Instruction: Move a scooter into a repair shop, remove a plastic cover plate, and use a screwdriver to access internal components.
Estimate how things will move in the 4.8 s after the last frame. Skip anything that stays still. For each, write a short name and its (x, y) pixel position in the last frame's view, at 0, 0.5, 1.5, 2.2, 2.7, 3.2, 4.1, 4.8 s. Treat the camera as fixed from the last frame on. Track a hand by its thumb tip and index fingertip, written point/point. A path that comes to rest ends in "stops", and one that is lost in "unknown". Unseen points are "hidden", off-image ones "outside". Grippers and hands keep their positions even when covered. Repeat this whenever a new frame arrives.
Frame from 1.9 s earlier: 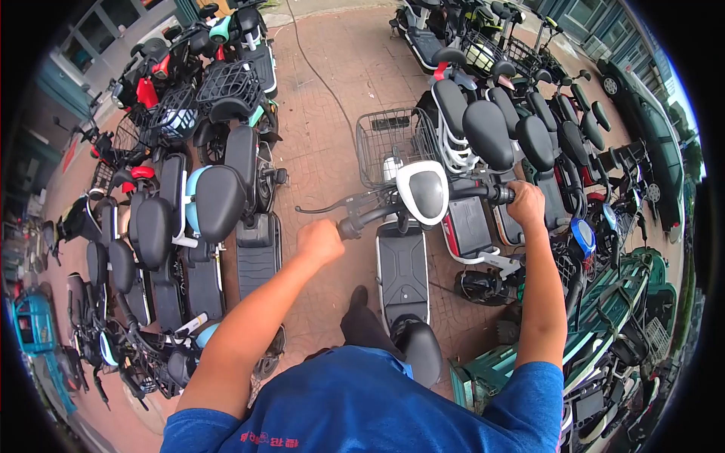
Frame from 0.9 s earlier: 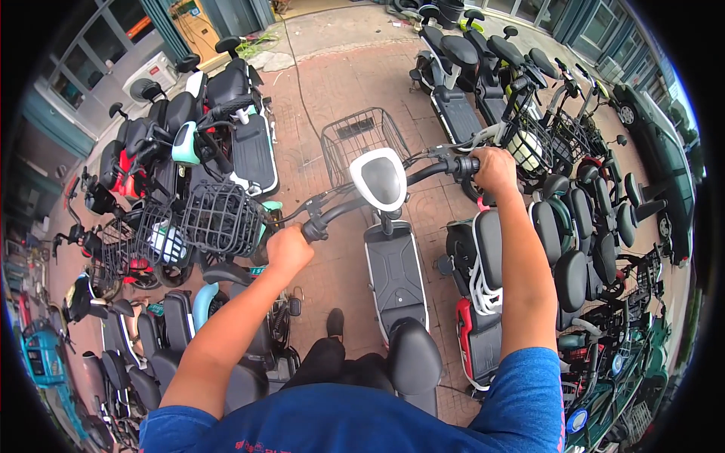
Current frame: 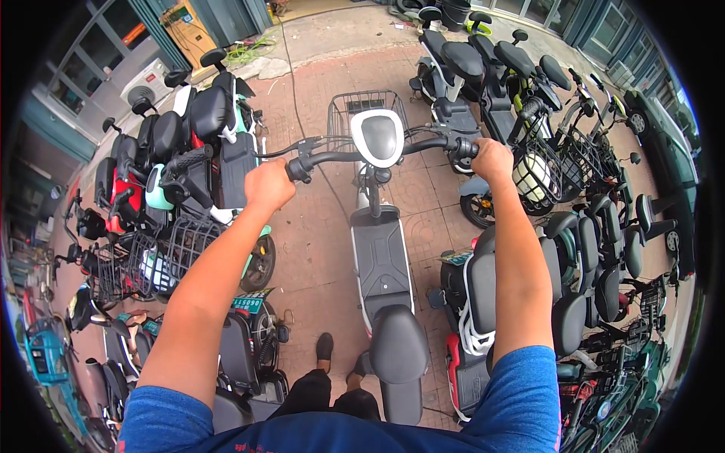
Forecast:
white and grey electric scooter with wire basket: (377, 232) (377, 231) (359, 217) (348, 205) (357, 204) (345, 187) (344, 201) (356, 187)
left hand: (285, 179)/(282, 173) (283, 185)/(281, 176) (293, 199)/(289, 190) (297, 218)/(290, 208) (285, 230)/(283, 213) (263, 253)/(261, 233) (275, 230)/(273, 213) (298, 190)/(296, 171)
right hand: (478, 156)/(473, 149) (477, 149)/(470, 139) (487, 160)/(481, 148) (488, 186)/(482, 169) (398, 122)/(420, 131) (380, 130)/(392, 140) (389, 138)/(407, 139) (461, 199)/(479, 155)

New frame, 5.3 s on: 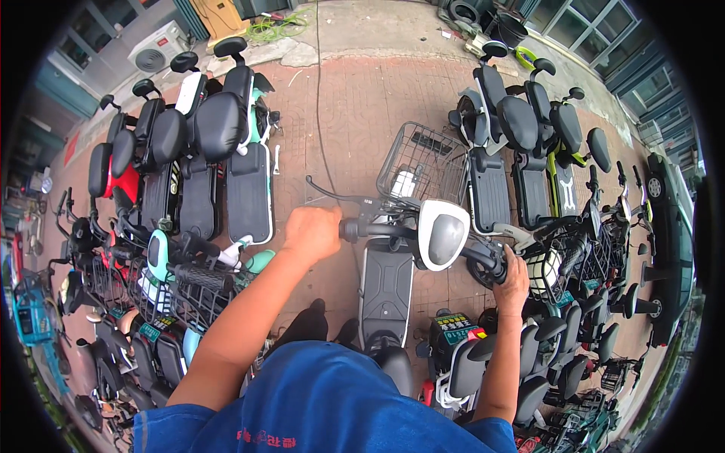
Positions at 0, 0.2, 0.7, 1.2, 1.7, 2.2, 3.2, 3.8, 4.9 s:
white and grey electric scooter with wire basket: (391, 260) (398, 231) (402, 139) (404, 67) (393, 11) outside outside outside outside
left hand: (330, 232)/(329, 223) (343, 192)/(342, 184) (362, 111)/(360, 106) (376, 47)/(373, 45) outside outside outside outside outside
right hand: (500, 271)/(509, 246) (509, 237)/(514, 211) (506, 134)/(508, 112) (489, 45)/(484, 30) outside outside outside outside outside

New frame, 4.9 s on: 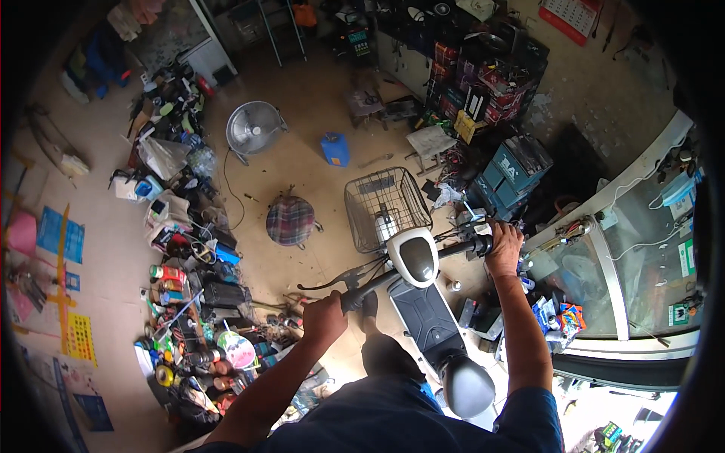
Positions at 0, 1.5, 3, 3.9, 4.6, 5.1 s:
white and grey electric scooter with wire basket: (419, 300) (380, 132) (367, 90) (359, 104) (369, 89) (371, 95)
left hand: (342, 308)/(336, 304) (335, 108)/(335, 104) (348, 116)/(354, 125) (269, 183)/(266, 191) (242, 156)/(239, 160) (251, 140)/(250, 144)
right hand: (494, 240)/(490, 220) (458, 124)/(458, 106) (366, 91)/(361, 96) (386, 89)/(383, 93) (373, 89)/(375, 95) (369, 86)/(372, 93)

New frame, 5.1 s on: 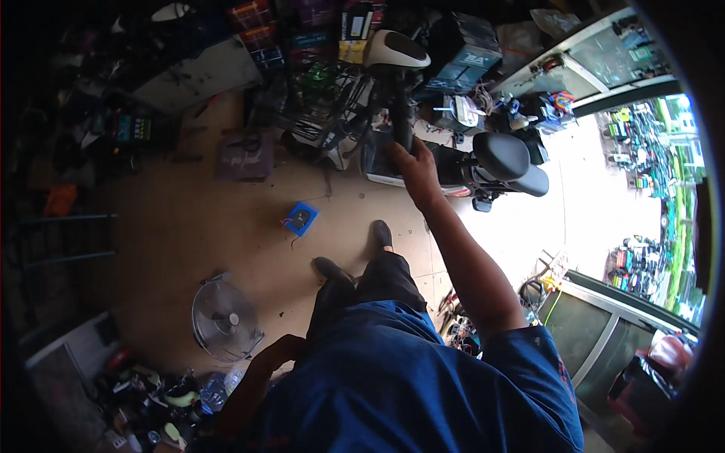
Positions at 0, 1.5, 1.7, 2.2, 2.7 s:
white and grey electric scooter with wire basket: (413, 153) (370, 142) (355, 134) (388, 145) (389, 144)
left hand: (310, 344)/(312, 345) (288, 280)/(291, 289) (254, 237)/(257, 242) (254, 187)/(257, 193) (253, 177)/(256, 176)
right hand: (393, 145)/(392, 145) (399, 159)/(400, 158) (418, 153)/(423, 155) (503, 209)/(499, 211) (471, 183)/(473, 192)

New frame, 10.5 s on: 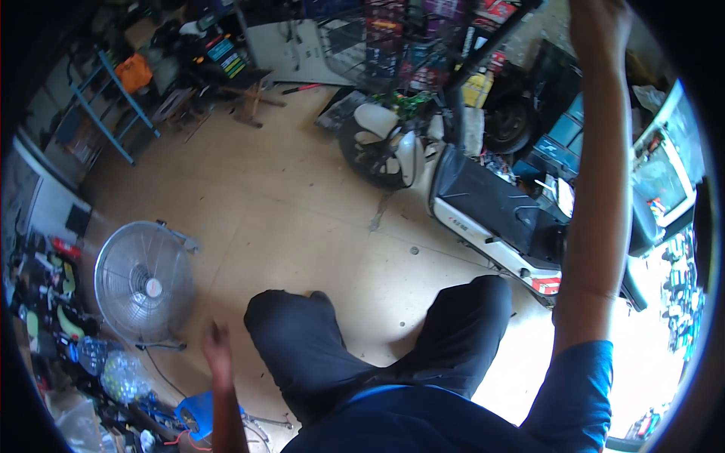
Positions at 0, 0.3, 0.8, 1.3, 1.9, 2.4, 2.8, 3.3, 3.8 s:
white and grey electric scooter with wire basket: (487, 204) (501, 195) (471, 204) (435, 181) (405, 160) (410, 169) (397, 166) (390, 162) (392, 156)
left hand: (222, 325)/(214, 321) outside unknown

